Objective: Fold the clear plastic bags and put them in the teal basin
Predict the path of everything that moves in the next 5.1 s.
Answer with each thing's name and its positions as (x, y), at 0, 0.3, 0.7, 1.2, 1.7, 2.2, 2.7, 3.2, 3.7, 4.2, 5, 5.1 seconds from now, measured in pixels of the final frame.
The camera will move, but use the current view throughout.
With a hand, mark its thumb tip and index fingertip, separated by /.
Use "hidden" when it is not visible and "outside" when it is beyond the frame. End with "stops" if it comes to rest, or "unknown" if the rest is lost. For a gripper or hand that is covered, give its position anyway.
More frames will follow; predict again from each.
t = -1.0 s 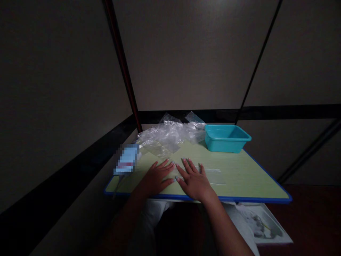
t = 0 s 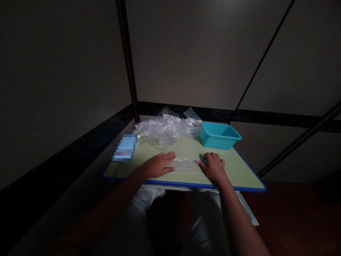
clear plastic bag: (186, 165) (187, 166) (186, 166) (185, 167) (185, 166) (185, 166) (182, 163) (178, 161) (173, 167) (169, 164) (169, 161) (169, 161)
left hand: (174, 170)/(178, 157) (172, 173)/(176, 160) (172, 175)/(176, 162) (172, 176)/(178, 165) (173, 176)/(179, 168) (173, 180)/(179, 169) (174, 179)/(180, 169) (174, 182)/(181, 170) (174, 182)/(178, 173) (172, 179)/(179, 170) (171, 175)/(176, 169) (170, 169)/(174, 167)
right hand: (199, 161)/(205, 160) (199, 162)/(205, 162) (202, 160)/(207, 163) (201, 162)/(207, 162) (202, 166)/(208, 170) (204, 159)/(209, 164) (193, 148)/(199, 155) (175, 144)/(180, 151) (158, 151)/(162, 156) (184, 172)/(185, 156) (181, 169)/(180, 155) (182, 170)/(180, 155)

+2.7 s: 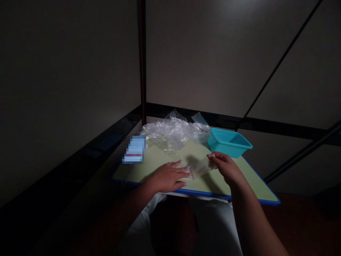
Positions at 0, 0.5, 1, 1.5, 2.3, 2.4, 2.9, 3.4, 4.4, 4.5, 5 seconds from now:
clear plastic bag: (194, 169) (191, 168) (185, 174) (180, 170) (180, 167) (180, 166) (176, 167) (176, 167) (179, 169) stops
left hand: (186, 185)/(192, 175) (186, 189)/(192, 177) (186, 189)/(189, 180) (184, 186)/(190, 176) (183, 182)/(188, 176) (182, 175)/(185, 173) (168, 154)/(171, 149) (170, 163)/(173, 157) (179, 171)/(186, 162) (178, 171)/(185, 162) (178, 172)/(184, 166)
right hand: (208, 156)/(213, 163) (189, 150)/(194, 157) (170, 155)/(173, 161) (195, 179)/(196, 162) (192, 175)/(190, 160) (192, 177)/(190, 161) (192, 177)/(188, 161) (191, 178)/(187, 161) (191, 177)/(185, 161) (191, 177)/(185, 161) (187, 178)/(184, 163)

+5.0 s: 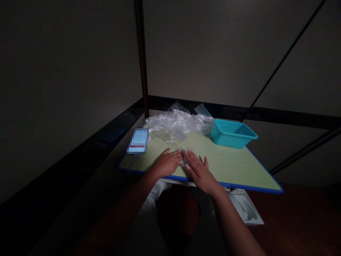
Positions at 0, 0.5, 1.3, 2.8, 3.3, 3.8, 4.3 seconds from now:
left hand: (180, 162)/(186, 157) (180, 162)/(186, 156) (180, 163)/(185, 154) (174, 162)/(175, 152) (183, 162)/(187, 153) (176, 163)/(176, 153) (185, 153)/(188, 147)
right hand: (189, 167)/(185, 153) (185, 172)/(188, 158) (183, 165)/(185, 153) stops

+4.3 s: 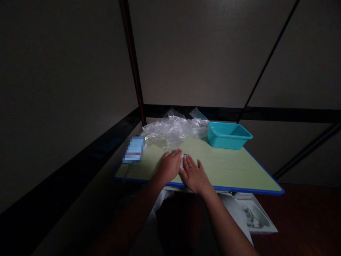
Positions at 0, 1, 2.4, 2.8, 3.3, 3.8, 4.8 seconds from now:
left hand: (180, 158)/(183, 152) (177, 161)/(179, 152) (169, 163)/(171, 151) (178, 163)/(180, 152) (176, 163)/(179, 152) (180, 163)/(183, 153) (184, 171)/(180, 159)

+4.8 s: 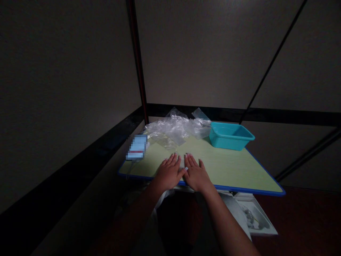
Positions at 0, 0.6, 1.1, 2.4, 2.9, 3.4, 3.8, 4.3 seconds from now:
clear plastic bag: (181, 163) (179, 163) (177, 163) (182, 163) (187, 165) (195, 166) stops
left hand: (185, 169)/(181, 158) (177, 168)/(172, 156) (197, 168)/(195, 158) (184, 172)/(184, 158) (186, 174)/(186, 160) (197, 178)/(199, 169) (196, 181)/(198, 171) (196, 179)/(199, 172)
right hand: (184, 169)/(185, 157) (183, 169)/(186, 156) (184, 174)/(182, 158) (183, 170)/(185, 157) (197, 171)/(196, 158) (203, 170)/(199, 157) (204, 171)/(199, 157) (222, 154)/(218, 152)

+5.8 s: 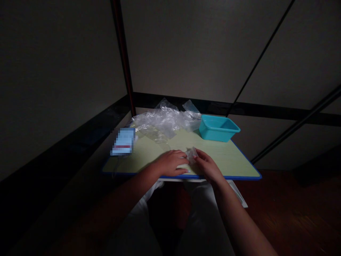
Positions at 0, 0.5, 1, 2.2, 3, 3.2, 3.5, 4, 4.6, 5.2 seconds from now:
clear plastic bag: (190, 156) (187, 156) (183, 158) (183, 160) (182, 157) (184, 157) (189, 160) (193, 157) stops
left hand: (187, 172)/(190, 164) (185, 173)/(190, 165) (175, 176)/(181, 166) (171, 174)/(176, 166) (161, 151)/(169, 150) (160, 149)/(168, 150) (164, 151)/(169, 150) (193, 168)/(196, 160) (191, 162)/(194, 156) (188, 158)/(192, 154)
right hand: (194, 155)/(191, 148) (194, 157)/(189, 149) (196, 157)/(191, 149) (199, 160)/(195, 157) (193, 146)/(193, 148) (191, 146)/(192, 150) (193, 149)/(195, 153) (199, 148)/(199, 150) (208, 157)/(206, 155) (199, 170)/(193, 167)

